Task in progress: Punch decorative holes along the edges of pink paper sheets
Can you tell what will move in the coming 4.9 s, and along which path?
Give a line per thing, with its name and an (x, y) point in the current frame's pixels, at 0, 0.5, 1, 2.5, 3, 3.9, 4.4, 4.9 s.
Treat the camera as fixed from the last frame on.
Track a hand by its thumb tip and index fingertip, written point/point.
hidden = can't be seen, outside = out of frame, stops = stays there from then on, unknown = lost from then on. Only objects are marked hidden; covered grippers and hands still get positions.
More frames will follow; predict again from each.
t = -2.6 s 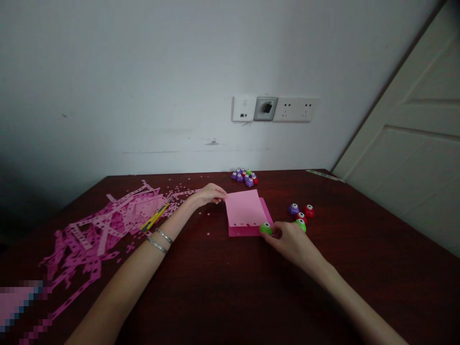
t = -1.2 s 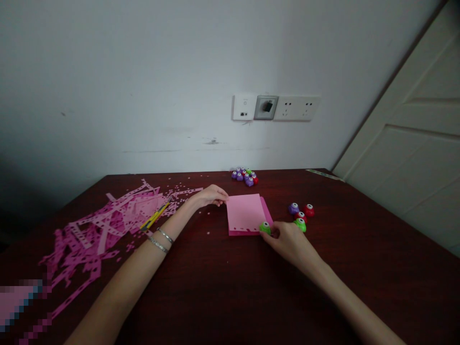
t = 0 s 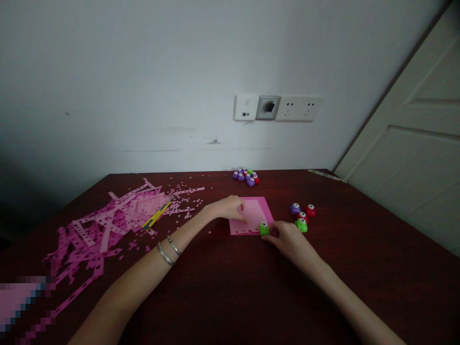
left hand: (247, 221)/(243, 212) (244, 229)/(244, 213) (244, 229)/(244, 213) (249, 217)/(251, 211) (249, 221)/(253, 217) (272, 229)/(256, 233) (270, 231)/(259, 230) (269, 229)/(257, 231)
right hand: (265, 236)/(271, 237) (267, 235)/(270, 236) (264, 234)/(271, 238) (267, 239)/(259, 220) (269, 233)/(269, 224) (266, 228)/(277, 233) (267, 228)/(271, 234) (266, 228)/(270, 234)

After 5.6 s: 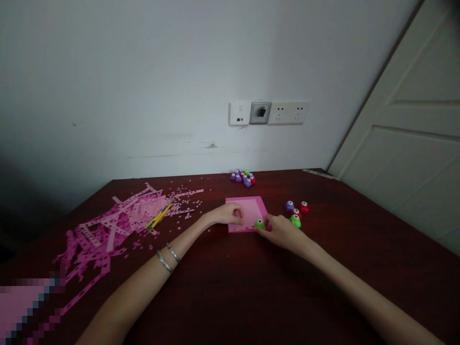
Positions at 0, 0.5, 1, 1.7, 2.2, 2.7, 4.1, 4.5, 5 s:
green craft punch: (259, 225) (264, 231) (287, 225) (294, 223) (298, 221) stops
purple craft punch: (233, 176) (233, 176) (233, 176) (233, 176) (233, 176) (233, 176) (228, 170) (240, 187) (245, 206)
left hand: (243, 225)/(242, 219) (243, 225)/(242, 219) (243, 225)/(242, 219) (242, 225)/(242, 218) (247, 230)/(250, 214) (237, 195)/(240, 191) (231, 174)/(228, 174) (238, 193)/(239, 188) (242, 212)/(244, 207)
right hand: (257, 227)/(267, 228) (262, 232)/(270, 236) (285, 226)/(293, 230) (278, 220)/(281, 224) (265, 215)/(258, 209) (265, 214)/(258, 210) (264, 214)/(258, 209) (264, 214)/(258, 209) (265, 213)/(259, 206)

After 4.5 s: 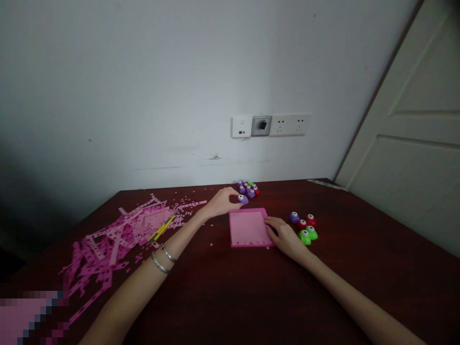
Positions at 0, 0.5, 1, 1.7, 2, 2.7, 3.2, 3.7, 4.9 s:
purple craft punch: (242, 199) (247, 219) (252, 228) (272, 233) (278, 238) stops
left hand: (241, 205)/(242, 200) (244, 225)/(247, 219) (248, 233)/(253, 231) (237, 217)/(242, 215) (234, 213)/(237, 214) (236, 215)/(237, 214) (233, 212)/(234, 213) stops
right hand: (268, 228)/(262, 222) (269, 226)/(263, 218) (257, 233)/(254, 227) (272, 236)/(279, 242) (278, 241)/(284, 248) stops

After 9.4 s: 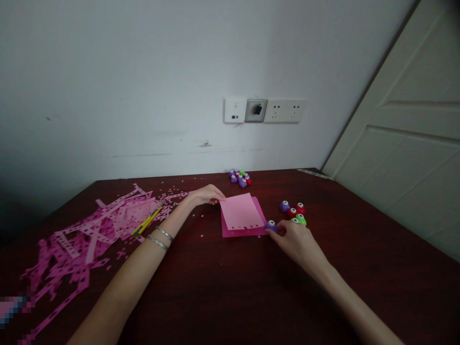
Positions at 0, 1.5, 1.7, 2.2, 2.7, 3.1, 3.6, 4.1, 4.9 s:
left hand: (225, 202)/(226, 202) (252, 230)/(249, 208) (252, 232)/(250, 209) unknown

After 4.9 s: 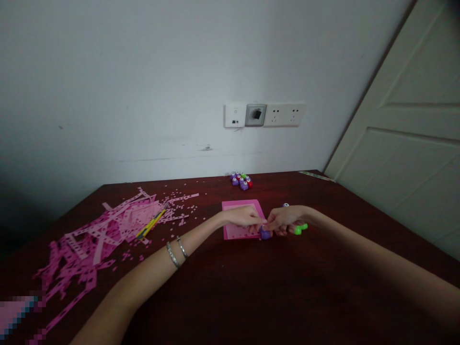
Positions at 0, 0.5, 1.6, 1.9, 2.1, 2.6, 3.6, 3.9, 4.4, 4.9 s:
purple craft punch: (264, 232) (265, 233) (265, 233) (264, 233) (265, 233) (265, 232) (278, 230) (284, 227) (284, 226) (285, 223)
left hand: (264, 224)/(256, 233) (255, 230)/(253, 213) (272, 231)/(258, 237) (273, 232)/(258, 237) (271, 232)/(259, 237) (249, 223)/(247, 212) unknown
right hand: (264, 231)/(273, 236) (262, 232)/(275, 236) (267, 232)/(272, 236) (266, 234)/(268, 236) (266, 234)/(268, 236) (261, 227)/(275, 232) (277, 232)/(285, 237) (283, 229)/(291, 234) (282, 228)/(291, 226) (260, 221)/(261, 227)

